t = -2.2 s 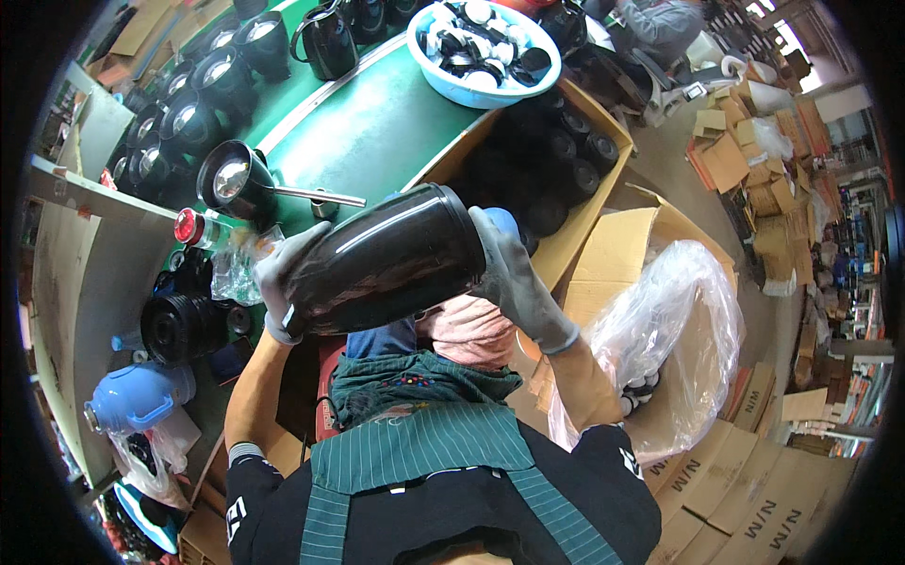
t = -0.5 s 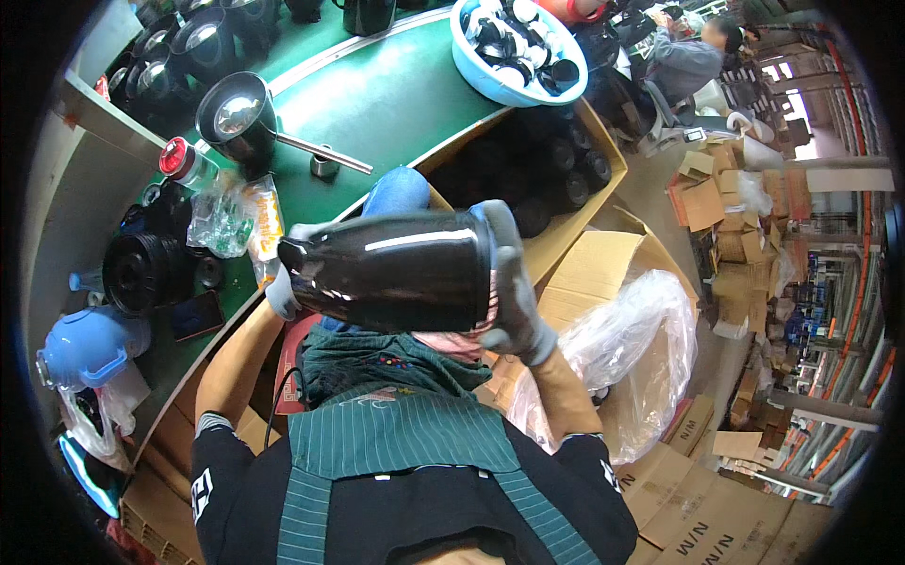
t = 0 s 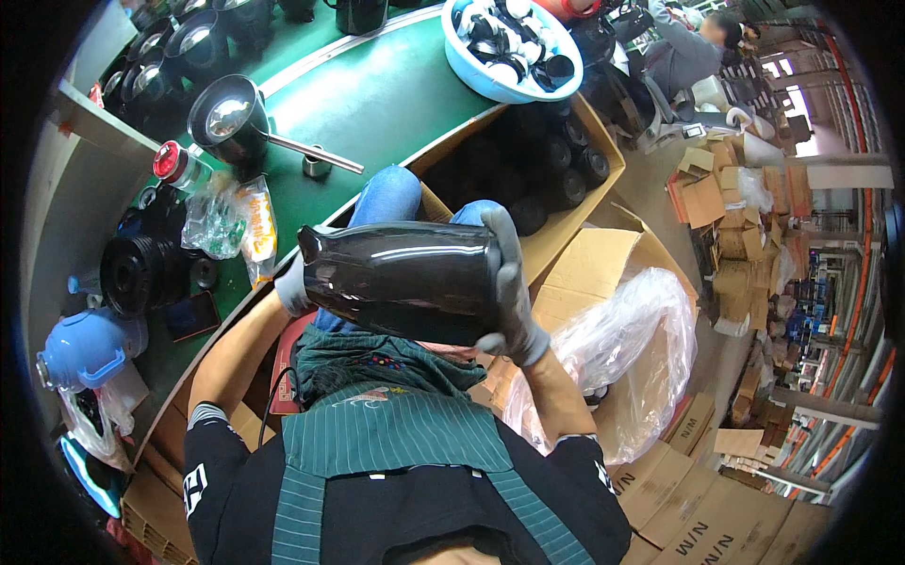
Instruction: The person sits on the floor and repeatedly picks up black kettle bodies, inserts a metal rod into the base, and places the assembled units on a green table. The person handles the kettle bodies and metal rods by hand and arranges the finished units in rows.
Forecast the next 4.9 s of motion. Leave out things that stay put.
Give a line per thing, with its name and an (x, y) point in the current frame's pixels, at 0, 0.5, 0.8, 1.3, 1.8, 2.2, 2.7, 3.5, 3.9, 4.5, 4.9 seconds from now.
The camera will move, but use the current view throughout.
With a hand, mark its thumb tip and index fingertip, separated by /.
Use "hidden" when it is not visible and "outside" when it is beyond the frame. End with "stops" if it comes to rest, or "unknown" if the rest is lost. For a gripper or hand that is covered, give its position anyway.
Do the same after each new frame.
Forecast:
black kettle body: (402, 280) (417, 268) (447, 251) (432, 264) (456, 286) (456, 286) (456, 286) (416, 302) (438, 153) outside outside
metal T-handle wrench: (315, 155) (315, 155) (315, 155) (334, 156) (441, 246) (443, 271) (436, 282) (336, 146) (331, 156) stops
left hand: (347, 260)/(359, 235) (360, 249)/(371, 235) (385, 274)/(389, 237) (322, 173)/(332, 142) (422, 279)/(446, 224) (463, 304)/(458, 232) (489, 224)/(486, 254) (331, 169)/(327, 159) (373, 231)/(366, 168) (380, 20)/outside outside
right hand: (487, 338)/(503, 228) (497, 301)/(512, 220) (527, 227)/(497, 196) (421, 309)/(441, 220) (506, 212)/(476, 190) (444, 196)/(433, 194) (418, 388)/(443, 384) (417, 338)/(441, 271) (509, 141)/(474, 136) (377, 126)/(392, 100) (380, 126)/(393, 101)

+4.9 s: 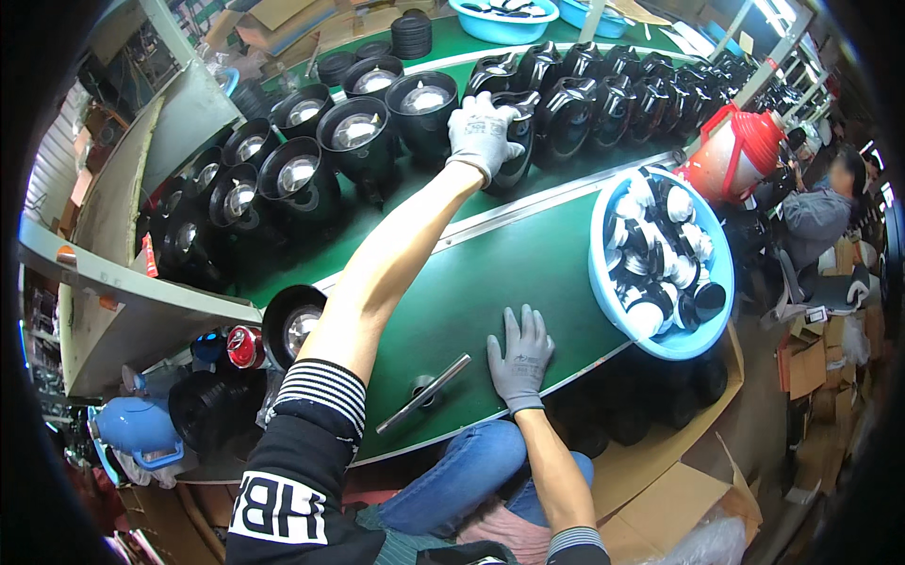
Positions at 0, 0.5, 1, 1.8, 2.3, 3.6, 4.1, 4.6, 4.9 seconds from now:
pair of black kettle bodies: (410, 105) (416, 103) (399, 45) (560, 259) (560, 278) stops
black kettle body: (359, 144) (359, 144) (359, 144) (359, 144) (359, 144) outside (488, 523) (363, 500) (413, 471)
left hand: (516, 151)/(516, 116) (412, 86)/(396, 77) (375, 19)/(377, 9) (562, 234)/(571, 230) (532, 222)/(550, 199) (396, 564)/outside (455, 490)/(468, 464) (389, 477)/(394, 464) (408, 473)/(415, 459)
right hand: (491, 339)/(511, 309) (489, 343)/(509, 314) (485, 336)/(505, 309) (496, 358)/(505, 366) (518, 346)/(521, 357) outside (553, 545)/(544, 539) (588, 390)/(623, 380) (610, 394)/(637, 385)

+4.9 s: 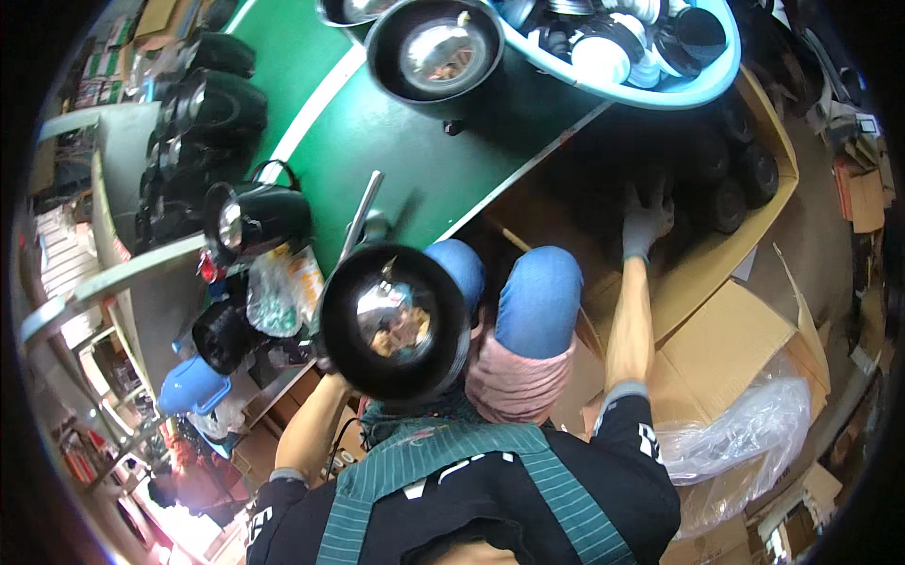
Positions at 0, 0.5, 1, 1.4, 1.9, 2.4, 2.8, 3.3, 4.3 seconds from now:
black kettle body: (393, 322) (395, 381) (396, 431) (363, 470) (350, 475) (359, 486) (357, 513) (385, 457) (446, 427)
black round base cap: hidden (469, 424) (504, 422) (448, 509) (399, 547) (444, 514) outside (489, 472) (489, 437)
left hand: (386, 325)/(394, 308) (396, 332)/(411, 313) (367, 361)/(363, 338) (356, 377)/(347, 349) (348, 370)/(353, 341) (339, 400)/(324, 376) (365, 404)/(357, 375) (343, 397)/(334, 372) (424, 388)/(410, 365)
right hand: (626, 187)/(660, 173) (458, 451)/(468, 387) (519, 430)/(529, 365) (465, 500)/(491, 391) (443, 543)/(451, 447) (477, 498)/(487, 393) (415, 559)/(429, 505) (495, 432)/(484, 372) (514, 422)/(514, 355)

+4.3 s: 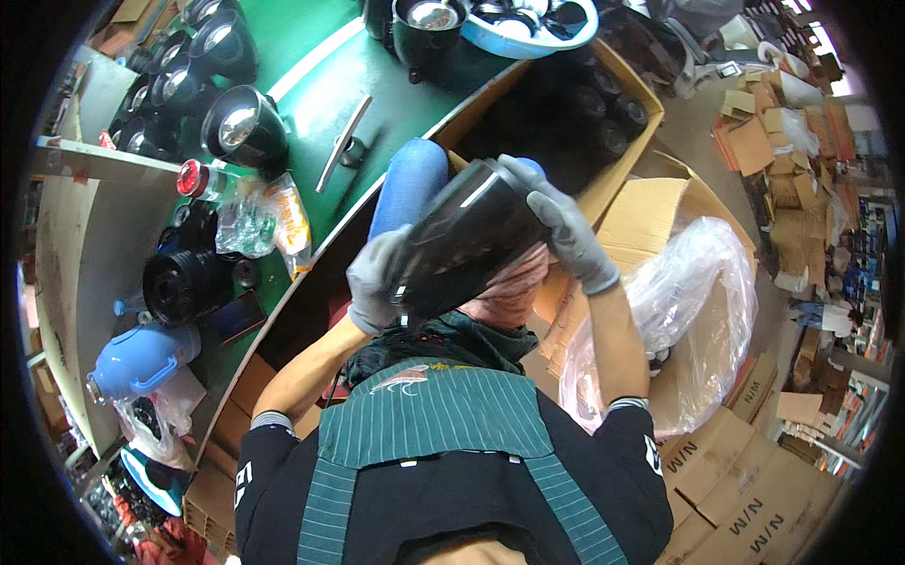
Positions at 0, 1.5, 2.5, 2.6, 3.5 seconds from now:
metal T-handle wrench: (345, 145) (445, 263) (433, 264) (437, 252) (429, 247)
black kettle body: (464, 240) (441, 295) stops
black round base cap: (518, 186) (440, 277) stops
left hand: (413, 268)/(406, 229) (421, 180)/(427, 161) (421, 209)/(410, 192) (446, 261)/(413, 249) (422, 232)/(399, 239)
right hand: (523, 202)/(505, 164) (527, 262)/(531, 297) (499, 154)/(436, 135) (495, 144)/(423, 134) (441, 224)/(456, 237)

